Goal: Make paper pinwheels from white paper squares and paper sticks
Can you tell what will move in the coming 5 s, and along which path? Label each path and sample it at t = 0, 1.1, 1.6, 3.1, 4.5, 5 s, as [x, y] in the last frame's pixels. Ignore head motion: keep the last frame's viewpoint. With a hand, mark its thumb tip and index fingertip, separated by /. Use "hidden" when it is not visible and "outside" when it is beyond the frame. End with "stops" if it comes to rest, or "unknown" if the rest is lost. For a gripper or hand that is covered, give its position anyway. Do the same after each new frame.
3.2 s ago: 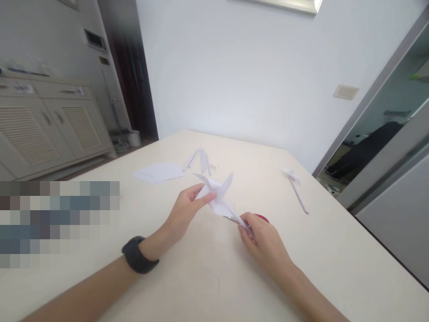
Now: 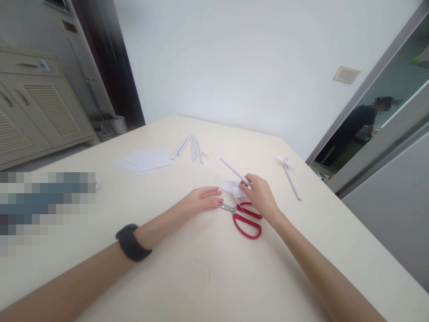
white paper pinwheel head: [234, 190] [233, 204] [233, 203] [229, 201] [231, 203] [226, 193]
rolled white paper stick: [237, 174] [247, 199] [246, 200] [246, 201] [246, 199] [244, 174]
left hand: [221, 200]/[223, 188] [222, 202]/[222, 202] [220, 200]/[225, 202] [218, 198]/[224, 202] [219, 200]/[221, 201] [219, 194]/[229, 194]
right hand: [244, 186]/[243, 188] [236, 197]/[241, 207] [235, 197]/[245, 209] [235, 200]/[247, 210] [233, 205]/[240, 209] [237, 198]/[237, 200]

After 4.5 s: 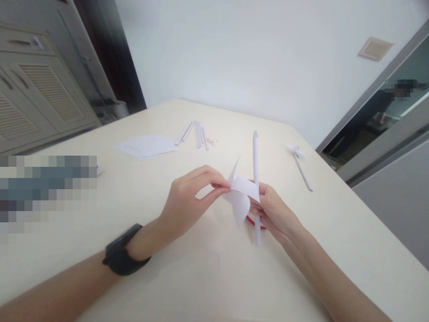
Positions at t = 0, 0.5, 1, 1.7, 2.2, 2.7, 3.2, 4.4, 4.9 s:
white paper pinwheel head: [240, 191] [235, 181] [234, 181] [234, 183] [232, 188] [230, 190] [224, 186] [203, 160] [201, 161]
rolled white paper stick: [257, 188] [255, 160] [245, 165] [245, 167] [242, 171] [238, 171] [261, 176] [259, 218] [265, 212]
left hand: [227, 188]/[229, 189] [227, 182]/[238, 182] [230, 189]/[233, 178] [226, 184]/[238, 179] [230, 189]/[230, 189] [232, 192]/[227, 189] [225, 187]/[230, 183] [205, 166]/[207, 168] [201, 166]/[206, 167]
right hand: [242, 194]/[249, 198] [247, 187]/[246, 189] [248, 189]/[245, 191] [250, 187]/[245, 188] [243, 191]/[239, 192] [239, 195]/[236, 192] [264, 172]/[252, 184] [240, 198]/[246, 229] [247, 194]/[260, 224]

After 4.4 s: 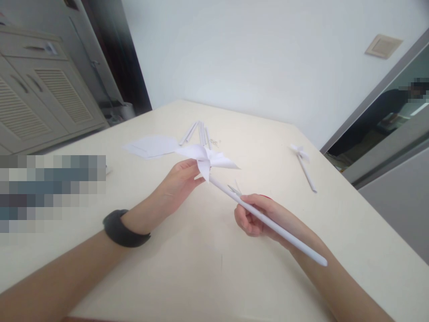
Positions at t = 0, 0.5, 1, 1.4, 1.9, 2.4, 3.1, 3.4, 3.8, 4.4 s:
white paper pinwheel head: [206, 160] [205, 161] [204, 160] [208, 161] [206, 159] [231, 185] [236, 193] [243, 196] [246, 195] [249, 193]
rolled white paper stick: [261, 217] [268, 212] [271, 208] [278, 203] [262, 171] [292, 214] [268, 222] [277, 246] [267, 251] [259, 257]
left hand: [208, 166]/[210, 168] [205, 166]/[209, 166] [207, 163]/[212, 166] [211, 162]/[219, 164] [208, 164]/[212, 164] [231, 186]/[240, 184] [236, 198]/[241, 193] [236, 197]/[239, 193] [237, 193]/[235, 191] [239, 194]/[235, 192]
right hand: [243, 198]/[249, 228] [250, 194]/[263, 223] [253, 193]/[271, 219] [256, 190]/[277, 216] [235, 212]/[242, 239] [237, 199]/[234, 178] [247, 189]/[244, 194] [249, 187]/[246, 191] [248, 187]/[246, 190] [244, 191]/[243, 192]

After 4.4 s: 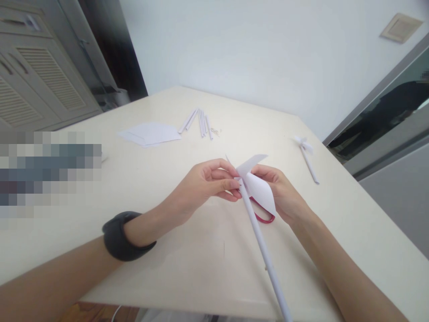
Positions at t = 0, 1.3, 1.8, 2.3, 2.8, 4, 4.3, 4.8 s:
white paper pinwheel head: [253, 182] [236, 179] [235, 179] [237, 182] [236, 183] [224, 159] stops
rolled white paper stick: [263, 246] [231, 245] [230, 248] [235, 252] [232, 249] [249, 233] [248, 239] [255, 229]
left hand: [243, 183]/[239, 181] [235, 182]/[231, 176] [236, 179]/[227, 175] [234, 182]/[219, 180] [232, 183]/[219, 181] [225, 166]/[224, 160] [225, 168]/[227, 167] [225, 167]/[226, 163]
right hand: [248, 180]/[246, 181] [244, 180]/[242, 182] [243, 181]/[243, 187] [242, 183]/[241, 185] [240, 185]/[238, 187] [237, 193]/[235, 200] [232, 199]/[228, 205] [232, 198]/[232, 204]

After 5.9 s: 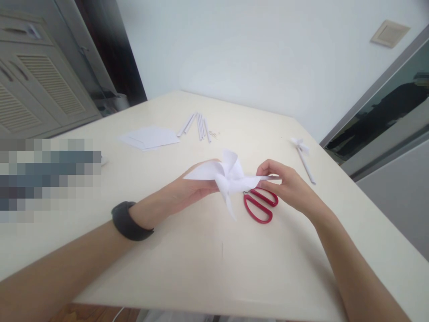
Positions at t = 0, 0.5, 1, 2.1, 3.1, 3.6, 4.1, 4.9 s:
white paper pinwheel head: [227, 178] [231, 205] [226, 182] [213, 158] [208, 147] [209, 150] [207, 153] [222, 226]
rolled white paper stick: [259, 179] [260, 177] [262, 168] [254, 165] [244, 168] [245, 168] [246, 173] [245, 169]
left hand: [227, 182]/[230, 171] [233, 212]/[229, 201] [219, 193]/[224, 168] [213, 163]/[217, 158] [208, 155]/[208, 152] [211, 159]/[211, 154] [210, 161]/[210, 158] [203, 154]/[200, 149]
right hand: [262, 182]/[259, 180] [272, 170]/[263, 167] [273, 166]/[273, 158] [268, 169]/[270, 169] [260, 177]/[261, 182] [260, 178]/[263, 182] [259, 181]/[262, 184] [263, 178]/[267, 181]

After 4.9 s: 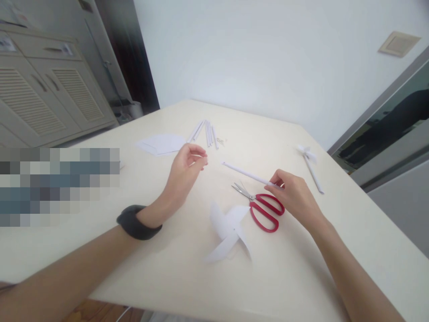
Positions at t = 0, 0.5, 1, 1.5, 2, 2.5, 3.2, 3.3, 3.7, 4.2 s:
white paper pinwheel head: [229, 233] [228, 232] [237, 188] [234, 188] [241, 179] [240, 178] [242, 185] [242, 187] [238, 187] [235, 187]
rolled white paper stick: [251, 176] [255, 175] [241, 179] hidden hidden hidden hidden hidden hidden hidden
left hand: [212, 161]/[210, 156] [212, 225]/[244, 229] [234, 195]/[240, 191] [237, 184]/[236, 193] [240, 188]/[243, 175] [242, 190]/[244, 174] [234, 188]/[246, 184] [238, 188]/[243, 184] [241, 188]/[238, 184] [238, 188]/[235, 179]
right hand: [269, 186]/[274, 189] [272, 185]/[277, 188] [265, 192]/[267, 198] [248, 192]/[249, 189] [249, 191]/[248, 195] [251, 191]/[251, 196] [251, 191]/[250, 194] [251, 191]/[249, 194] [247, 193]/[244, 195] [246, 195]/[242, 195]

